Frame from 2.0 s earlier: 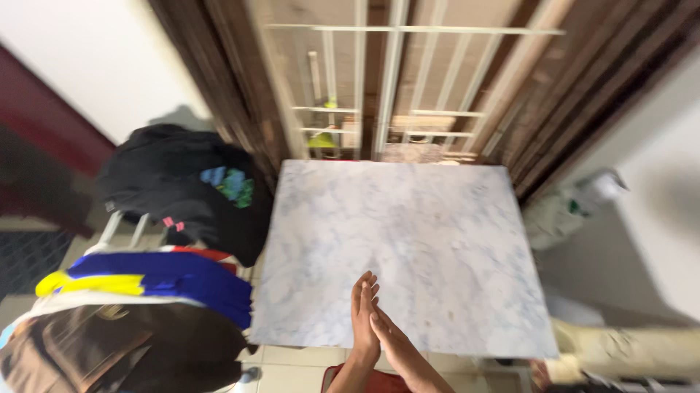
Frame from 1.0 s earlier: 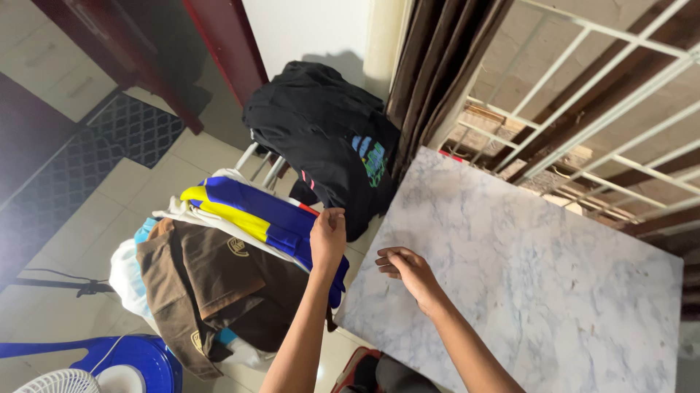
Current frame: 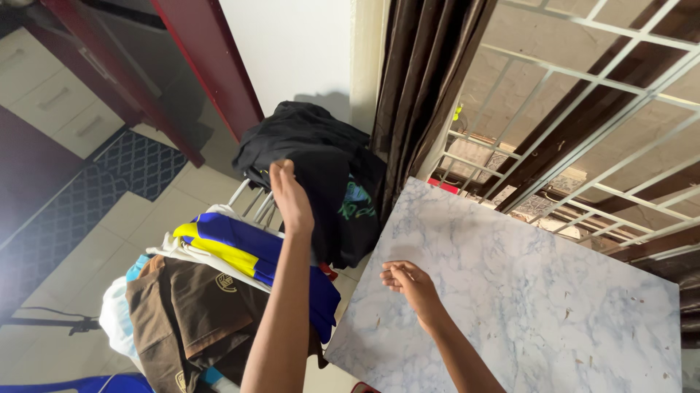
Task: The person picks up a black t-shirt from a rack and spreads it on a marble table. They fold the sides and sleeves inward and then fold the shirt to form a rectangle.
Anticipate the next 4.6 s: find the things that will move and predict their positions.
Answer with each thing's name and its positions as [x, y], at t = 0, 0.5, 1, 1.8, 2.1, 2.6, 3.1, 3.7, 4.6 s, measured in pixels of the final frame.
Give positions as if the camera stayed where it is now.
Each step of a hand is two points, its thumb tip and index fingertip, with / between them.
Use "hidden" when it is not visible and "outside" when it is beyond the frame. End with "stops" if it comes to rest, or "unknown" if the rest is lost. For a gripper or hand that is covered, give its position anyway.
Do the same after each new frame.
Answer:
black t-shirt with blue face print and green lettering: [334, 194] [458, 276] outside outside outside outside outside [546, 372] [527, 382]
left hand: [288, 163]/[293, 173] [433, 208]/[441, 220] [516, 283]/[487, 245] [627, 391]/[614, 383] outside [525, 368]/[554, 353] [547, 224]/[548, 214] [385, 336]/[405, 322] [376, 351]/[374, 324]
right hand: [396, 267]/[383, 268] [454, 271]/[504, 224] [670, 381]/[682, 362] outside outside outside outside outside outside

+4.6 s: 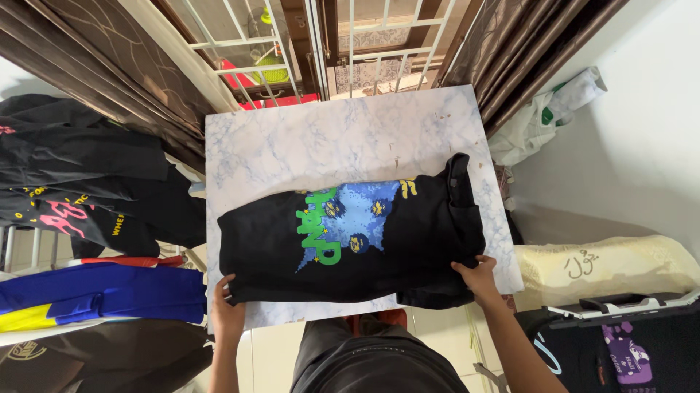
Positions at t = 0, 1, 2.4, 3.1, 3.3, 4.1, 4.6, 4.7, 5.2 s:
black t-shirt with blue face print and green lettering: [352, 238] [342, 189] [329, 226] [322, 203] [331, 208] [332, 192] [331, 195] [333, 191] [339, 178]
left hand: [245, 294]/[229, 275] [164, 161]/[148, 145] [174, 176]/[169, 170] [243, 152]/[228, 134] [298, 169]/[297, 166] [318, 119]/[308, 107] [253, 160]/[239, 141] [257, 153]/[243, 135] [339, 114]/[336, 109]
right hand: [451, 259]/[478, 253] [495, 121]/[500, 110] [467, 141]/[468, 132] [382, 140]/[393, 128] [349, 167]/[370, 154] [401, 109]/[406, 102] [404, 135]/[415, 115] [407, 131]/[418, 111] [395, 117]/[408, 100]

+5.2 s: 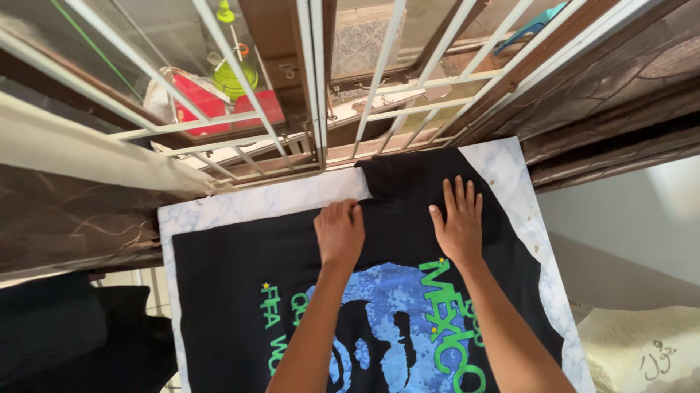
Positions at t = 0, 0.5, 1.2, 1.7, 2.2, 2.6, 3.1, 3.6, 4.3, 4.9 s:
black t-shirt with blue face print and green lettering: [366, 300] [367, 285] [367, 286] [358, 307] [358, 299] [363, 309] [365, 322] [362, 321] [353, 344] [351, 356]
left hand: [357, 208]/[352, 199] [363, 172]/[353, 163] [340, 218]/[329, 196] [235, 259]/[213, 237] [237, 237]/[215, 215] [310, 314]/[288, 286] outside outside outside outside
right hand: [431, 206]/[447, 180] [433, 205]/[453, 180] [437, 203]/[454, 183] [445, 212]/[463, 187] [439, 195]/[453, 167] [406, 255]/[418, 224] outside outside outside outside

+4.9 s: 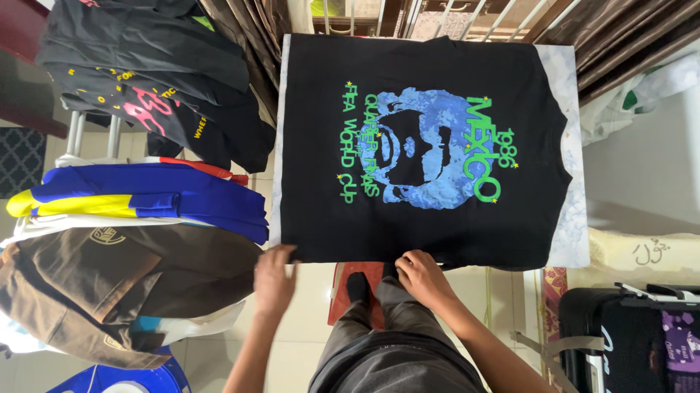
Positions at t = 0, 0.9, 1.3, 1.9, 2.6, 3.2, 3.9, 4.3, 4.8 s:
black t-shirt with blue face print and green lettering: [418, 151] [418, 154] [415, 150] [411, 153] [421, 154] [431, 156] [429, 155] [431, 156] [421, 155]
left hand: [296, 262]/[292, 247] [418, 233]/[418, 205] [322, 232]/[309, 208] [413, 252]/[406, 219] [466, 255]/[462, 217] [452, 252]/[442, 192] [452, 249]/[442, 191] [451, 249]/[440, 192] [461, 213]/[466, 160]
right hand: [399, 272]/[399, 264] [427, 267]/[434, 241] [423, 266]/[432, 240] [446, 271]/[452, 253] [492, 244]/[501, 220] [476, 213]/[483, 185] [476, 214]/[480, 187] [564, 193]/[583, 172] [515, 181]/[518, 158]

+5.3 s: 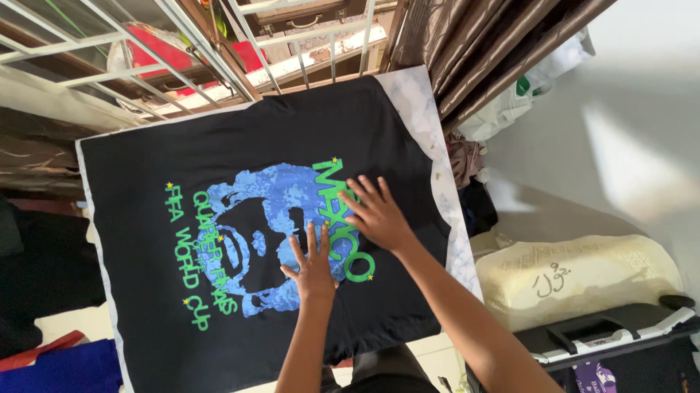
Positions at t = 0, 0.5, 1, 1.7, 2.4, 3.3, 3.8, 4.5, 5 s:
black t-shirt with blue face print and green lettering: [265, 242] [262, 241] [265, 242] [279, 239] [278, 240] [276, 243] [274, 245] [265, 246] [267, 243]
left hand: [334, 285]/[325, 227] [333, 287]/[324, 227] [335, 285]/[325, 226] [286, 274]/[266, 248] [266, 315]/[246, 289] [289, 259]/[278, 232] [127, 295]/[92, 286] [206, 320]/[219, 314] [148, 315]/[116, 303]
right hand: [346, 217]/[341, 192] [350, 178]/[350, 148] [374, 202]/[374, 174] [354, 285]/[361, 256] [351, 300]/[361, 271] [307, 308]/[319, 270] [311, 308]/[323, 272] [301, 305]/[292, 305] [323, 317]/[329, 282]

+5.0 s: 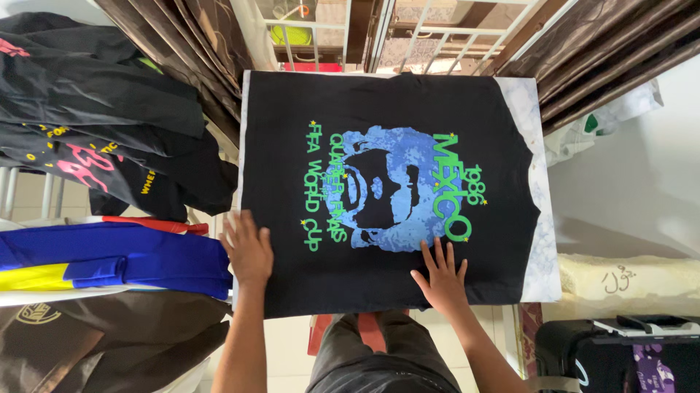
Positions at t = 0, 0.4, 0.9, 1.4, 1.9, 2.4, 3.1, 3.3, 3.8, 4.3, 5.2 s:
black t-shirt with blue face print and green lettering: [385, 191] [389, 190] [379, 196] [389, 196] [391, 200] [391, 200] [388, 194] [389, 198] [393, 202] [398, 206] [399, 204]
left hand: [268, 227]/[247, 208] [301, 211]/[290, 187] [285, 286]/[287, 260] [293, 300]/[270, 274] [291, 297]/[270, 274] [354, 323]/[356, 306] [264, 317]/[271, 302] [262, 319]/[264, 307] [254, 323]/[263, 308] [255, 324]/[263, 312] [256, 326]/[258, 310]
right hand: [413, 271]/[424, 242] [417, 275]/[433, 244] [495, 286]/[486, 261] [483, 288]/[496, 265] [482, 292]/[494, 269] [391, 308]/[396, 298] [365, 307]/[367, 303] [374, 311]/[374, 304] [485, 319]/[492, 299] [516, 323]/[509, 308] [513, 323]/[513, 308]

